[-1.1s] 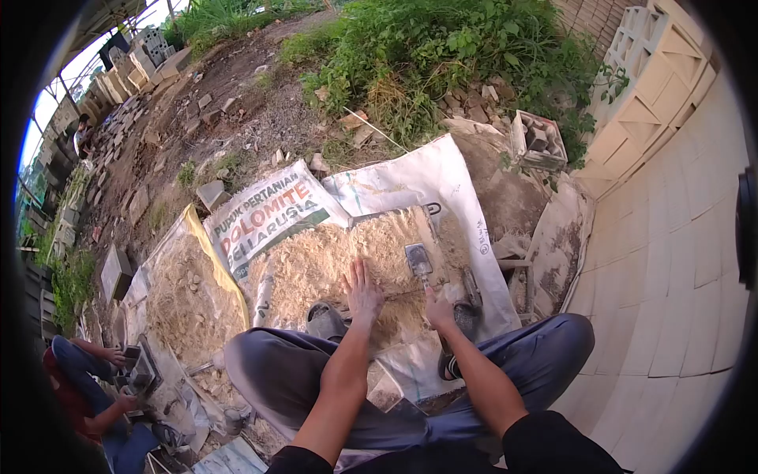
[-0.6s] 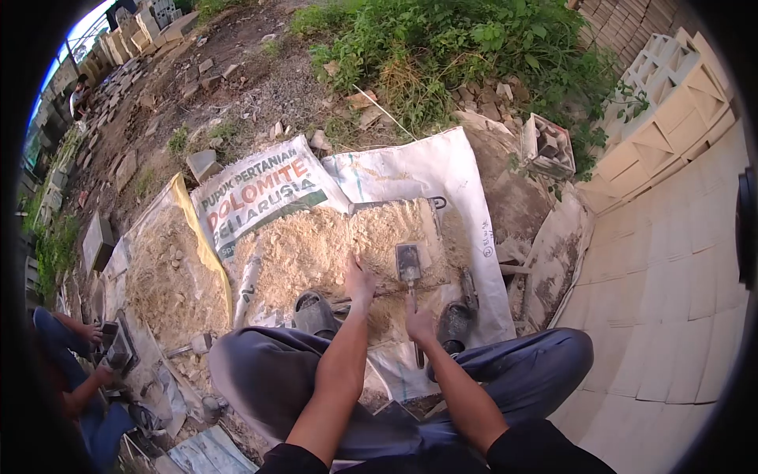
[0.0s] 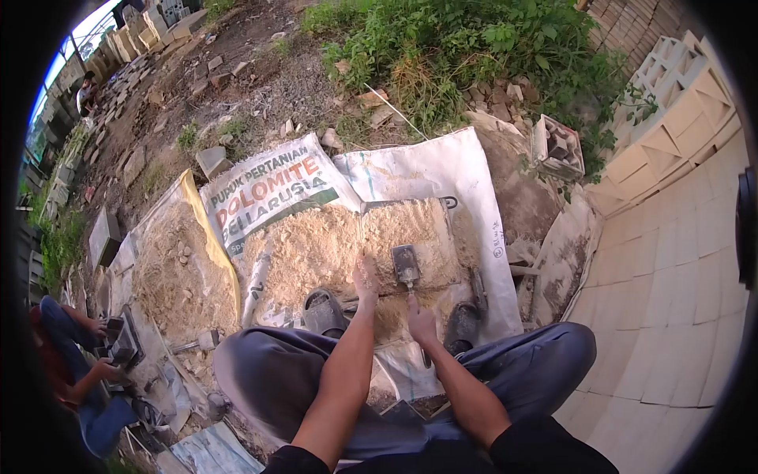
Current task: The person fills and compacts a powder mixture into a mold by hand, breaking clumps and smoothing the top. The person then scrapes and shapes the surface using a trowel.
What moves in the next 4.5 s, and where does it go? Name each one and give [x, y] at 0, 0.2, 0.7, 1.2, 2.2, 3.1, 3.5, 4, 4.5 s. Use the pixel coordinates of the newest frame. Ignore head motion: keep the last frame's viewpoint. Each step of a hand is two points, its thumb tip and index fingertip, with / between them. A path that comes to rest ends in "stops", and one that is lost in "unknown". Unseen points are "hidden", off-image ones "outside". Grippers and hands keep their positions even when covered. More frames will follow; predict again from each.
metal trowel with rectangular blade: [406, 270] [409, 245] [396, 248] [390, 262] [399, 275] [420, 275] [437, 251] [424, 270] [428, 262]
left hand: [360, 257]/[368, 253] [345, 256]/[361, 247] [361, 261]/[364, 260] [361, 267]/[364, 266] [365, 258]/[367, 258] [382, 261]/[361, 259] stops
right hand: [414, 297]/[414, 319] [412, 280]/[407, 304] [399, 283]/[397, 303] [395, 296]/[392, 315] [402, 298]/[401, 320] [425, 303]/[425, 323] [438, 285]/[431, 302] [430, 293]/[429, 314] [427, 298]/[433, 304]

